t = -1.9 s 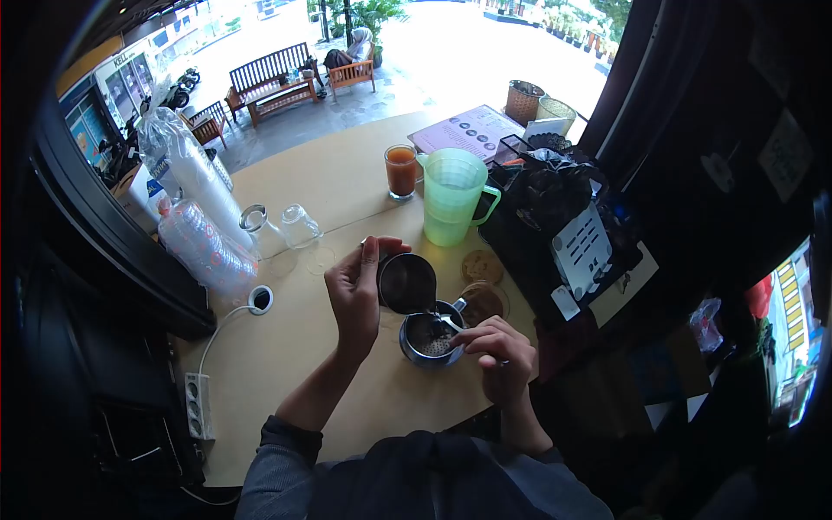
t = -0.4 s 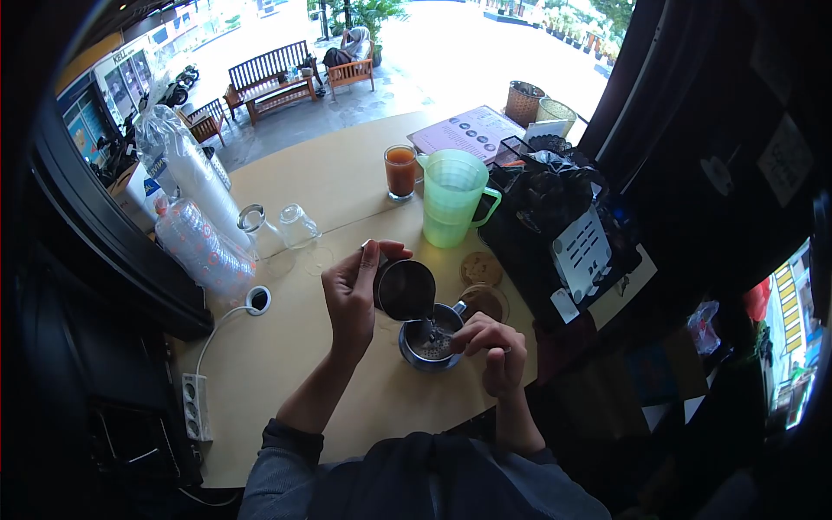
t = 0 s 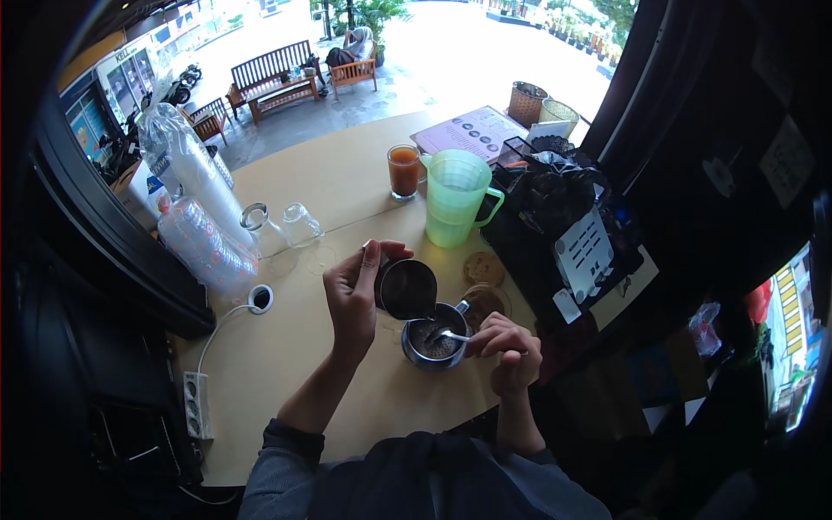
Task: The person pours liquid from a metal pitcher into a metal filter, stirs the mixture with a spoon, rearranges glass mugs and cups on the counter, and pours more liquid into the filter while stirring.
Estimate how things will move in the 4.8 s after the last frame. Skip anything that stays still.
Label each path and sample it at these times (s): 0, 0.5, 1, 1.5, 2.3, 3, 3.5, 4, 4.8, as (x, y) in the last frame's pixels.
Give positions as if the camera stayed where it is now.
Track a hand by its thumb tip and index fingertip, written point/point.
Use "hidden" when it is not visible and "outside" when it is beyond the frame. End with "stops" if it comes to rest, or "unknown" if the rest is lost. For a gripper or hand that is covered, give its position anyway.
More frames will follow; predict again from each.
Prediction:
small metal pitcher: (407, 289) (408, 289) (408, 289) (398, 282) (384, 298) stops
metal spoon: (458, 337) (436, 344) (460, 333) (452, 332) (439, 343) (445, 330) (451, 333) (460, 326) (501, 320)
left hand: (370, 240)/(400, 250) (373, 242)/(403, 250) (375, 242)/(403, 251) (364, 235)/(393, 242) (354, 267)/(375, 269) (361, 267)/(381, 274) stops
right hand: (512, 360)/(482, 348) (441, 399)/(451, 365) (490, 388)/(479, 357) (512, 351)/(476, 344) (476, 381)/(463, 360) (460, 383)/(459, 355) (502, 373)/(474, 350) (527, 366)/(490, 348) (515, 322)/(514, 326)

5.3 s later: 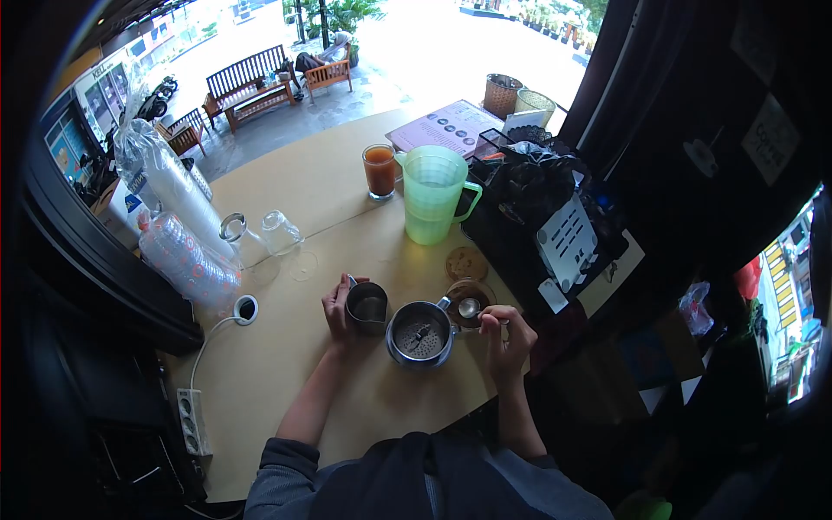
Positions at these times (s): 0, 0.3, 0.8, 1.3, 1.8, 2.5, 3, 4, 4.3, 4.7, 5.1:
small metal pitcher: (367, 307) (366, 307) (367, 307) (367, 307) (367, 308) (367, 307) (367, 307) (367, 305) (363, 294) (370, 280) (387, 286)
metal spoon: (477, 313) (474, 311) (468, 310) (481, 306) (501, 313) (440, 338) (441, 333) (445, 327) (444, 327) (441, 324) (442, 331)
right hand: (487, 311)/(489, 317) (483, 309)/(485, 315) (477, 310)/(480, 315) (513, 303)/(502, 308) (581, 342)/(551, 330) (483, 381)/(465, 355) (487, 371)/(463, 349) (496, 359)/(470, 345) (505, 353)/(474, 341) (494, 351)/(468, 341) (500, 360)/(470, 347)

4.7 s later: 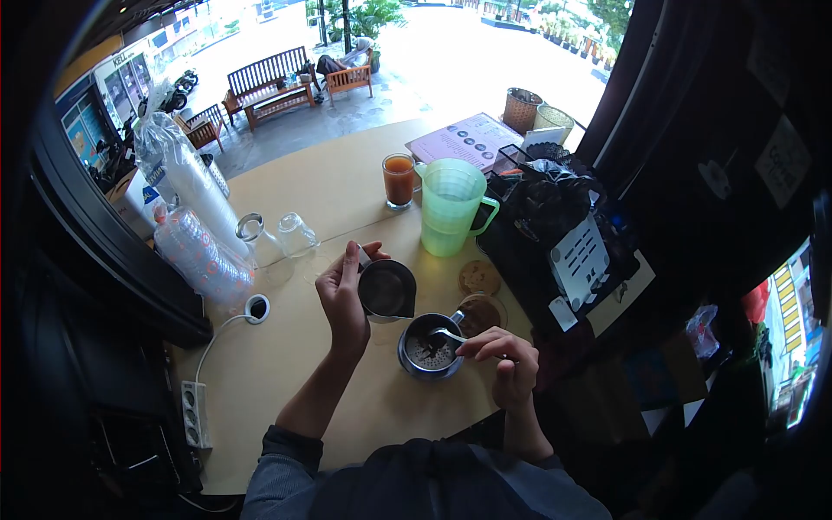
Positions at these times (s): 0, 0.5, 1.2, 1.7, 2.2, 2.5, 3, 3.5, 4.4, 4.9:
small metal pitcher: (386, 290) (403, 297) (411, 301) (409, 297) (407, 300) (404, 298) (392, 298) (407, 300) stops
left hand: (349, 244)/(376, 249) (365, 246)/(392, 248) (381, 252)/(397, 253) (377, 249)/(395, 249) (376, 250)/(393, 252) (371, 246)/(392, 250) (361, 245)/(385, 251) (379, 250)/(396, 255) (380, 250)/(395, 255) (369, 250)/(392, 255)
right hand: (504, 366)/(479, 355) (509, 375)/(480, 361) (516, 390)/(483, 367) (486, 400)/(468, 372) (516, 360)/(476, 354) (517, 367)/(478, 354) (518, 377)/(476, 356) (511, 367)/(473, 353) (466, 406)/(461, 364) (510, 372)/(470, 356)

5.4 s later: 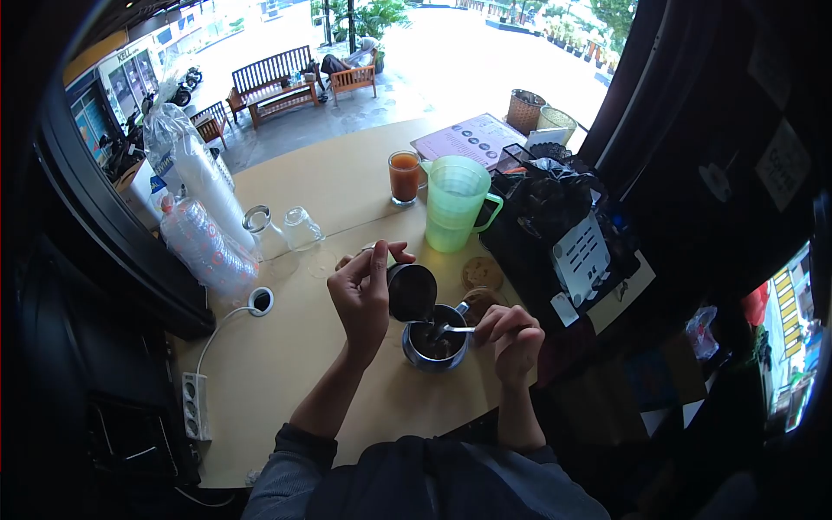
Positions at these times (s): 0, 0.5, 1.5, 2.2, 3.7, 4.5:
small metal pitcher: (411, 291) (412, 294) (391, 292) (392, 292) (418, 294) (428, 284)
left hand: (382, 243)/(402, 249) (387, 244)/(402, 249) (358, 245)/(381, 251) (357, 244)/(382, 250) (389, 242)/(407, 247) (398, 236)/(412, 244)
right hand: (538, 339)/(487, 337) (520, 392)/(491, 364) (512, 355)/(471, 342) (516, 358)/(473, 342) (533, 335)/(484, 330) (538, 351)/(489, 340)

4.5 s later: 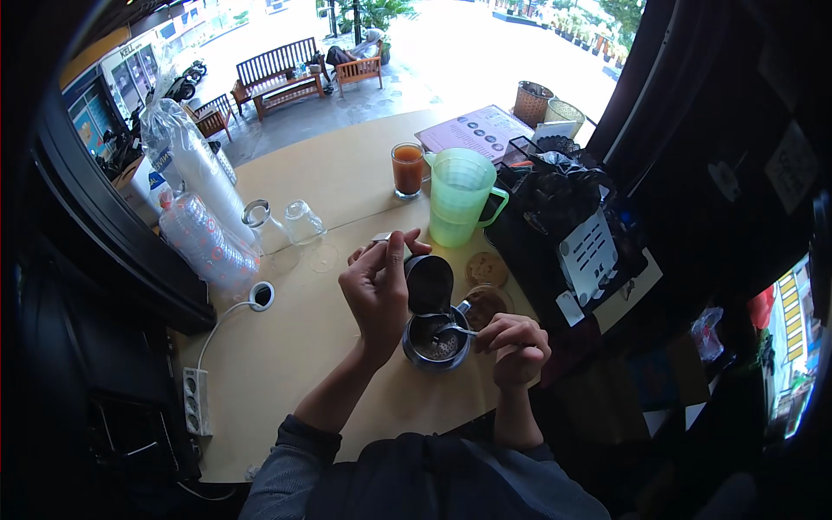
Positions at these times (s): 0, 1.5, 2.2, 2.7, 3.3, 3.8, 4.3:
small metal pitcher: (428, 283) (411, 292) (402, 295) (413, 297) (417, 301) (410, 313) (414, 302)
metal spoon: (463, 330) (443, 340) (460, 330) (447, 331) (461, 339) (460, 328) (455, 333)
left hand: (397, 234)/(413, 242) (376, 242)/(395, 246) (359, 244)/(385, 245) (371, 250)/(393, 250) (378, 255)/(397, 253) (379, 262)/(401, 263) (385, 250)/(403, 253)
right hand: (541, 357)/(490, 343) (487, 369)/(464, 348) (533, 345)/(483, 341) (513, 358)/(475, 344) (496, 376)/(478, 354) (504, 354)/(482, 342) (495, 357)/(479, 341)

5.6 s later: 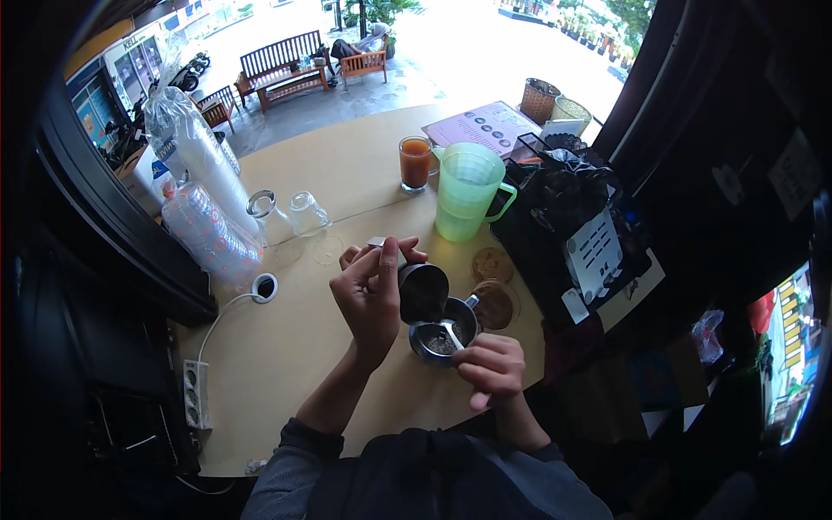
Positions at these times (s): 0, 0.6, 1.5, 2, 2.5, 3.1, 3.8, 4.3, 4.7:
small metal pitcher: (421, 291) (384, 278) (379, 296) stops
metal spoon: (454, 338) (462, 331) (458, 339) (459, 346) (539, 315) (509, 307) (495, 298) (508, 303) (539, 315)
left hand: (392, 240)/(409, 243) (349, 233)/(372, 237) (362, 262)/(365, 268) (448, 356)/(423, 290) (462, 359)/(438, 294) (461, 354)/(431, 294) stops
right hand: (466, 413)/(464, 366) (529, 379)/(487, 353) (473, 403)/(462, 364) (486, 403)/(469, 365) (602, 355)/(574, 342) (519, 294)/(518, 303) (497, 278)/(502, 287) (548, 294)/(530, 304) (614, 338)/(583, 331)

